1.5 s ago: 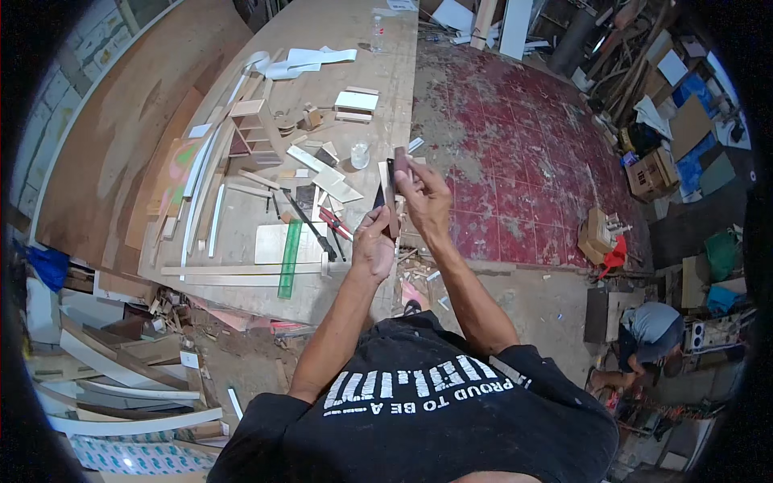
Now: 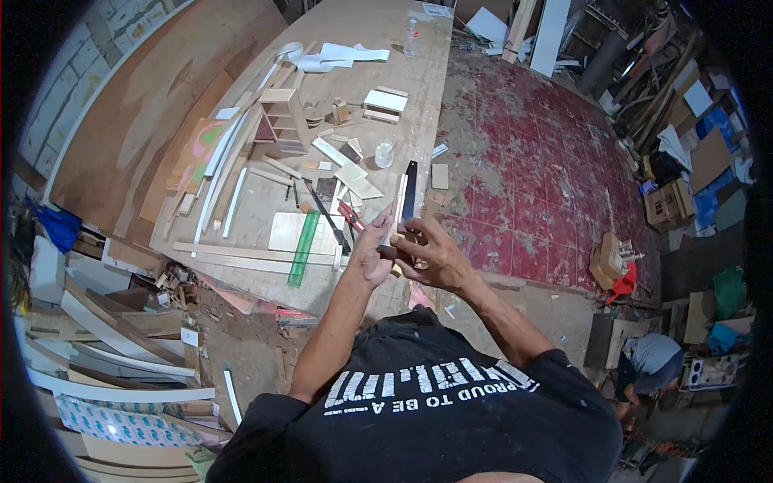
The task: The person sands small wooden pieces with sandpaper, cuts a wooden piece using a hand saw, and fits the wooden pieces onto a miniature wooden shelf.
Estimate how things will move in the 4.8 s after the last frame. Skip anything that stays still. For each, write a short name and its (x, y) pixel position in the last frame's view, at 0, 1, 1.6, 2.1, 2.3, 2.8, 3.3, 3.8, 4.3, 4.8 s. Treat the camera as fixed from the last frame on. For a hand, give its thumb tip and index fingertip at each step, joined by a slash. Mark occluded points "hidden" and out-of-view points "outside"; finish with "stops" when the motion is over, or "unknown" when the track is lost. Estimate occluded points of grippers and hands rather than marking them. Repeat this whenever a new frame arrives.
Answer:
folded reddish-brown sandpaper: (394, 252) (417, 226) (417, 217) (410, 195) (413, 192) (391, 241) (386, 292) (356, 294) stops
short pale wooden strip: (400, 205) (384, 198) (405, 201) (404, 205) (394, 210) (376, 212) (312, 266) (292, 296) (300, 303) (333, 265)
short pale wooden strip: (337, 257) (337, 257) (337, 257) (337, 257) (337, 257) (337, 257) (337, 257) (337, 257) (321, 254) (359, 230)
left hand: (393, 217)/(403, 204) (399, 199)/(389, 191) (411, 225)/(408, 204) (412, 224)/(404, 201) (409, 220)/(408, 209) (379, 223)/(386, 224) (305, 261)/(312, 261) (289, 308)/(284, 301) (298, 315)/(285, 309) (326, 276)/(317, 261)
right hand: (402, 259)/(393, 238) (418, 233)/(422, 216) (419, 219)/(420, 202) (413, 202)/(417, 183) (413, 202)/(414, 187) (396, 254)/(397, 236) (382, 296)/(387, 287) (354, 285)/(341, 263) (327, 257)/(319, 250) (367, 240)/(360, 221)

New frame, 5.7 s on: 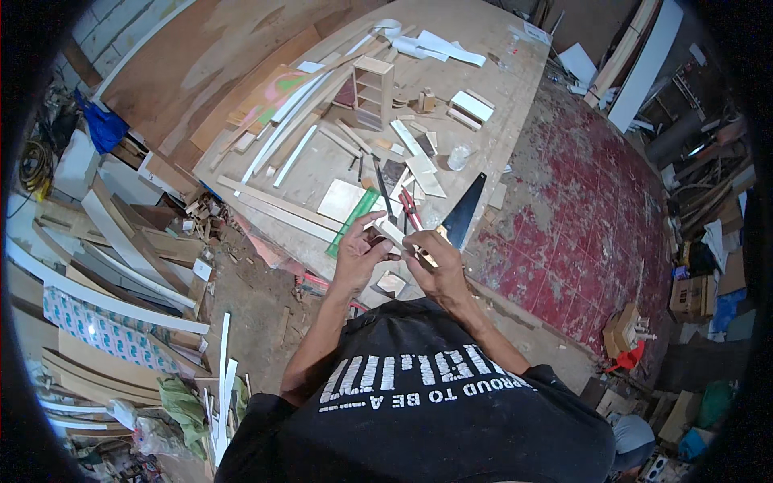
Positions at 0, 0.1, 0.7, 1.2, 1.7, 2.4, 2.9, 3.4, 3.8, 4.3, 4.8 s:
short pale wooden strip: (391, 234) (390, 233) (399, 238) (412, 248) (424, 261) (435, 261) (425, 304) (372, 276) (363, 252) (383, 230) (382, 220)
short pale wooden strip: (402, 229) (399, 230) (407, 235) (419, 244) (432, 257) (441, 255) (428, 299) (379, 272) (369, 248) (386, 227) (386, 215)
left hand: (391, 242)/(384, 212) (391, 242)/(383, 210) (406, 243)/(395, 216) (417, 249)/(408, 224) (422, 254)/(411, 228) (431, 263)/(418, 244) (417, 312)/(412, 300) (367, 289)/(365, 275) (352, 262)/(356, 246) (341, 262)/(345, 244) (364, 233)/(365, 223)
right hand: (408, 256)/(409, 241) (406, 254)/(408, 240) (415, 256)/(416, 242) (424, 263)/(426, 244) (442, 263)/(436, 263) (455, 277)/(456, 263) (442, 304)/(440, 293) (373, 285)/(370, 270) (361, 259)/(361, 249) (379, 228)/(381, 223) (373, 226)/(375, 225)

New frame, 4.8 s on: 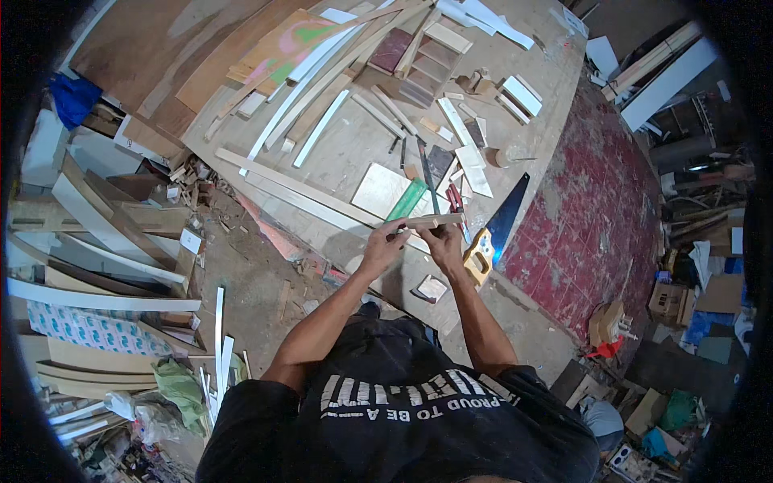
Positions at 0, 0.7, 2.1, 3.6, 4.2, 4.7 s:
folded reddish-brown sandpaper: (430, 289) hidden hidden (423, 281) (470, 259) (497, 262)
short pale wooden strip: (430, 222) (478, 281) (434, 261) (407, 261) (445, 270) (453, 280)
short pale wooden strip: (435, 217) (492, 291) (437, 254) (418, 257) (452, 272) (460, 282)
left hand: (410, 236)/(407, 221) (467, 269)/(467, 254) (414, 282)/(397, 252) (423, 266)/(417, 250) (441, 274)/(452, 256) (465, 285)/(466, 269)
right hand: (419, 229)/(420, 226) (481, 287)/(489, 269) (427, 264)/(420, 260) (424, 291)/(427, 271) (475, 273)/(463, 255) (504, 275)/(492, 257)

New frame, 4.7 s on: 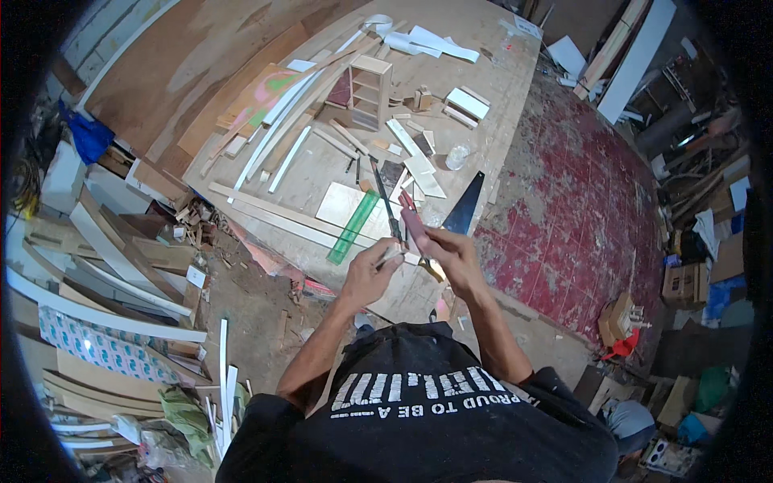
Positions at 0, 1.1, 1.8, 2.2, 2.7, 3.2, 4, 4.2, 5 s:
folded reddish-brown sandpaper: (414, 228) (404, 251) (401, 260) (392, 250) (404, 233) (395, 256) (386, 236) (390, 256) (388, 240)
short pale wooden strip: (386, 257) (390, 278) (382, 274) (389, 275) (375, 272) (375, 274) (376, 284) (374, 286) (346, 281)
short pale wooden strip: (394, 258) (398, 279) (389, 275) (397, 278) (383, 273) (380, 270) (381, 280) (379, 282) (374, 267)
left hand: (398, 260)/(399, 247) (404, 280)/(409, 277) (396, 276)/(402, 273) (400, 280)/(405, 276) (392, 276)/(388, 259) (384, 274)/(381, 257) (389, 282)/(388, 264) (388, 281)/(386, 264) (369, 265)/(378, 265)
right hand: (423, 239)/(417, 230) (413, 263)/(407, 249) (413, 266)/(408, 254) (404, 258)/(399, 249) (415, 242)/(408, 233) (400, 270)/(400, 250) (391, 248)/(391, 238) (397, 268)/(396, 253) (400, 254)/(391, 235)

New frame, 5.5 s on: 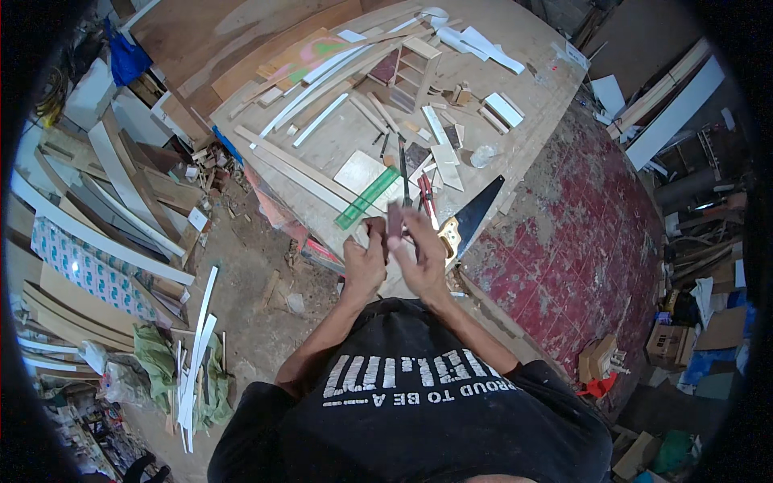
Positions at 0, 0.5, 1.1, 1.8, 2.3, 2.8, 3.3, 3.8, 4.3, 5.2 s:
folded reddish-brown sandpaper: (394, 223) (406, 210) (407, 212) (397, 233) (409, 213) (391, 219) (402, 266) stops
short pale wooden strip: (361, 237) (371, 231) (370, 234) (377, 247) (382, 256) (375, 254) (344, 267) (356, 240) (394, 277) (423, 263)
short pale wooden strip: hidden hidden (395, 229) (392, 244) (389, 256) (383, 254) (356, 248) (376, 232) (406, 255) (429, 254)
left hand: (377, 224)/(386, 231) (389, 221)/(397, 228) (389, 230)/(392, 220) (377, 254)/(388, 230) (378, 261)/(393, 235) (373, 259)/(382, 233) (345, 233)/(353, 224) (376, 229)/(379, 220) (399, 229)/(411, 245) (426, 234)/(422, 219)
right hand: (393, 243)/(400, 215) (401, 230)/(415, 201) (412, 235)/(413, 212) (401, 243)/(401, 234) (413, 219)/(411, 213) (393, 224)/(393, 218) (406, 277)/(405, 259) (386, 244)/(383, 213) (410, 252)/(410, 232) (435, 232)/(431, 225)

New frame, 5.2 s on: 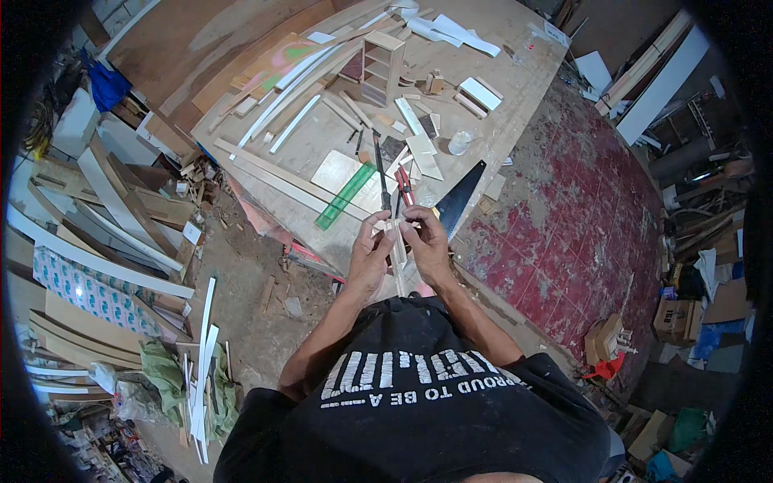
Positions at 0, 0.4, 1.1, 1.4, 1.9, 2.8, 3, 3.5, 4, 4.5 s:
short pale wooden strip: (395, 257) (390, 229) (398, 233) (391, 236) (393, 239) (379, 242) (374, 242) (360, 244) (351, 242) (347, 227)
short pale wooden strip: (401, 248) (396, 227) (404, 229) (397, 232) (390, 245) hidden hidden hidden hidden hidden
left hand: (393, 228)/(391, 213) (392, 225)/(385, 213) (398, 232)/(392, 213) (391, 234)/(385, 216) (382, 238)/(379, 220) (371, 235)/(365, 229) (368, 235)/(362, 229) (348, 236)/(343, 230) (341, 234)/(337, 230) (341, 221)/(339, 215)
right hand: (405, 225)/(401, 218) (398, 247)/(398, 222) (404, 245)/(405, 223) (404, 242)/(397, 224) (404, 248)/(400, 242) (385, 256)/(387, 244) (383, 255)/(384, 242) (368, 255)/(366, 242) (356, 256)/(356, 239) (356, 242)/(355, 231)

